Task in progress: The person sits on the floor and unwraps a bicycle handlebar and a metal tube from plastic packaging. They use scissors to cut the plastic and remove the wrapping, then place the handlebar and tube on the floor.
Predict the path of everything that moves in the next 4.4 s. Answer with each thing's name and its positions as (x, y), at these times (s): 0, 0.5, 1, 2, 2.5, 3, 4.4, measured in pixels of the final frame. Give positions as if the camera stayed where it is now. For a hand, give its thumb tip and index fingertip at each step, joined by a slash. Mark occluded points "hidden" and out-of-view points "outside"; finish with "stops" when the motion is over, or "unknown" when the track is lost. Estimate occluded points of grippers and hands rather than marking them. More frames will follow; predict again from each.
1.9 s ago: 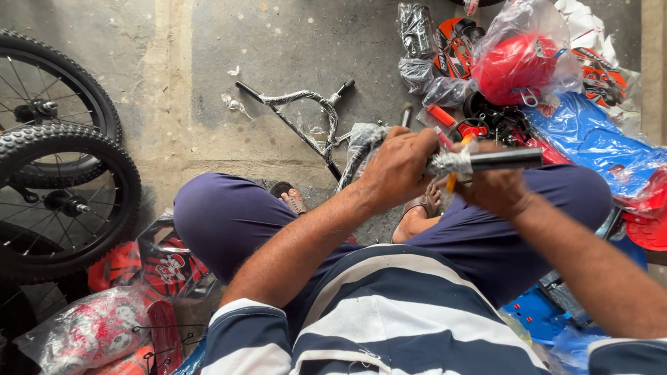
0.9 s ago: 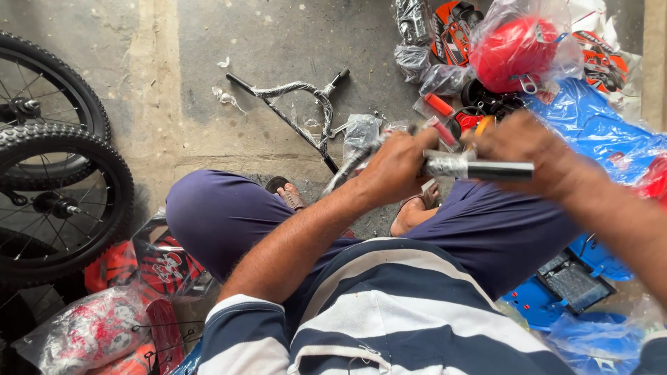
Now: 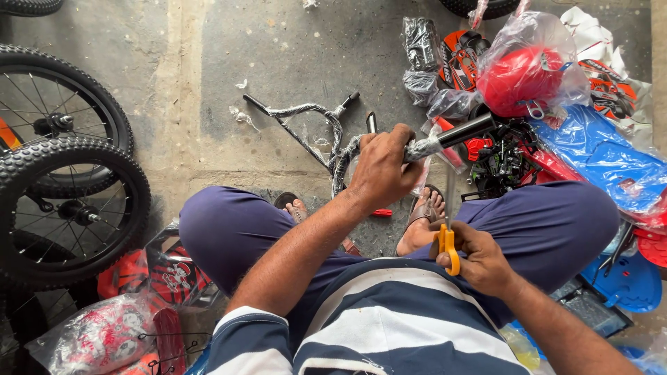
plastic-wrapped bicycle handlebar: (401, 154) (404, 158) (404, 165) (379, 153) (390, 161) (401, 176) (396, 172)
orange-handled scissors: (448, 240) (458, 199) (448, 174) (418, 198) stops
scrap of plastic wrap: (425, 147) (423, 125) (394, 114) (367, 116) (384, 121) (395, 129) (399, 132)
left hand: (417, 160)/(411, 141) (430, 159)/(413, 135) (410, 131)/(404, 119) (396, 131)/(379, 118) (387, 131)/(370, 97) (380, 132)/(376, 129) (392, 132)/(389, 123)
right hand: (439, 258)/(434, 228) (448, 215)/(464, 180) (434, 198)/(452, 176) (406, 138)/(390, 131) (390, 154)/(382, 148) (403, 155)/(399, 140) (402, 149)/(390, 154)

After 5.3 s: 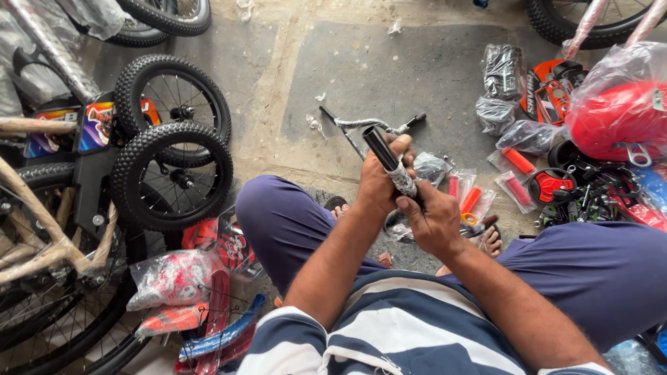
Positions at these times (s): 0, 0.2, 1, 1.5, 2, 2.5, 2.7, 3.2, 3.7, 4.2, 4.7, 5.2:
plastic-wrapped bicycle handlebar: (409, 193) (417, 187) (418, 195) (458, 199) (496, 206) (464, 201) (449, 203) (446, 212) (459, 168) (449, 174) (418, 136) (477, 140)
scrap of plastic wrap: (402, 179) (414, 170) (419, 195) (413, 200) (433, 190) (409, 205) (399, 188) (321, 114) hidden hidden hidden hidden
left hand: (405, 139)/(404, 141) (393, 138)/(409, 138) (394, 175)/(410, 167) (420, 195)/(428, 186) (424, 189)/(422, 181) (408, 197)/(411, 201) (393, 175)/(400, 176) (330, 120)/(338, 117) (360, 136)/(359, 132) (398, 198)/(402, 181) (383, 171)/(379, 157) (374, 120)/(366, 109)
right hand: (400, 197)/(406, 191) (415, 191)/(412, 193) (429, 216)/(415, 192) (408, 225)/(423, 215) (411, 209)/(425, 201) (429, 194)/(434, 189) (436, 195)/(431, 194) (419, 223)/(419, 216) (477, 140)/(472, 156) (496, 153)/(480, 150) (437, 208)/(443, 190) (470, 181)/(487, 176)

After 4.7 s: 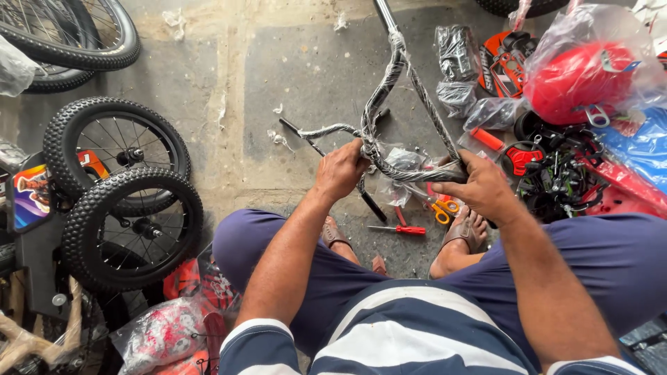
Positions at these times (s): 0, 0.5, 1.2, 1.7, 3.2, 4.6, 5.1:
plastic-wrapped bicycle handlebar: (404, 125) (468, 109) (454, 117) stops
orange-handled scissors: (441, 207) (441, 207) (441, 207) (441, 207) (441, 207) (415, 183) (386, 191)
small clear plastic bag: (401, 174) (401, 174) (401, 174) (401, 174) (411, 148) (397, 148) (393, 144)
left hand: (370, 159)/(362, 146) (350, 111)/(338, 100) (382, 115)/(370, 104) (388, 123)/(376, 113) (399, 142)/(387, 143) (407, 125)/(399, 142) (396, 128)/(411, 140)
right hand: (435, 188)/(437, 167) (458, 147)/(475, 138) (446, 157)/(448, 153) (408, 209)/(406, 206) (441, 170)/(441, 151) (415, 183)/(412, 163) (402, 205)/(380, 186)

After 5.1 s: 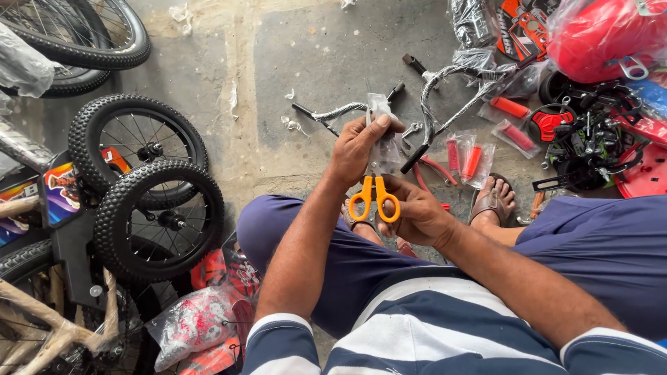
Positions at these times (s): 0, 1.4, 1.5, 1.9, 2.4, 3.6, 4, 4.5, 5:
orange-handled scissors: (373, 185) (402, 170) (405, 173) (406, 173) (415, 172) (434, 153) (409, 179) (410, 208) (411, 207)
small clear plastic bag: (384, 133) (389, 125) (394, 130) (400, 129) (403, 136) (421, 140) (421, 140) (421, 140) (405, 139)
left hand: (381, 118)/(400, 128) (393, 144)/(387, 111) (394, 147)/(389, 113) (399, 151)/(392, 118) (401, 157)/(396, 122) (413, 182)/(417, 151) (376, 134)/(381, 131) (345, 101)/(350, 99) (370, 100)/(373, 104)
right hand: (392, 198)/(371, 179) (404, 185)/(382, 180) (413, 184)/(385, 182) (407, 184)/(387, 180) (423, 183)/(385, 185) (429, 168)/(408, 160) (398, 189)/(402, 180) (418, 219)/(415, 217) (428, 160)/(431, 153)

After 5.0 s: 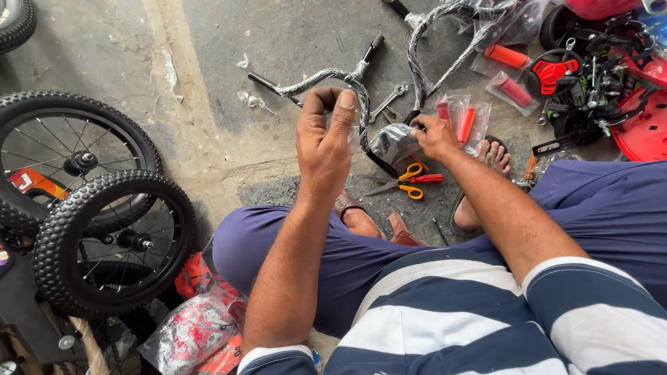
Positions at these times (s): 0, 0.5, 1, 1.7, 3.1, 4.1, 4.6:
small clear plastic bag: (395, 143) (469, 88) hidden (360, 154) outside hidden hidden
left hand: (347, 98)/(351, 100) (352, 94)/(351, 100) (392, 129)/(372, 95) (338, 104)/(350, 102) (390, 131)/(392, 115) (373, 134)/(367, 120) (396, 126)/(383, 104)
right hand: (411, 130)/(413, 121) (506, 63)/(508, 56) (421, 103)/(417, 89) (357, 173)/(348, 144) outside (542, 290)/(547, 293) (582, 124)/(586, 102)

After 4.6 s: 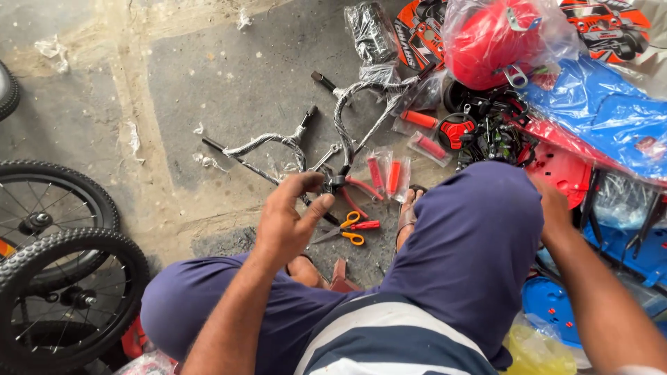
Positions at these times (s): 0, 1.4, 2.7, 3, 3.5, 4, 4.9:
orange-handled scissors: (345, 229) (345, 229) (345, 229) (345, 229) (345, 229) (349, 238) (305, 212)
clear plastic bag with dark bike parts: hidden (385, 116) (341, 200) (354, 210) (284, 181) (296, 175) (362, 183)
left hand: (330, 199)/(319, 177) (356, 216)/(321, 161) (320, 201)/(315, 200) (334, 213)/(331, 199) (296, 206)/(290, 176) (298, 200)/(285, 153) (307, 173)/(327, 163)
right hand: (507, 189)/(508, 169) (415, 109)/(415, 113) (342, 200)/(343, 165) (348, 174)/(344, 166) (392, 221)/(393, 213) (358, 239)/(360, 232) (345, 194)/(313, 197)

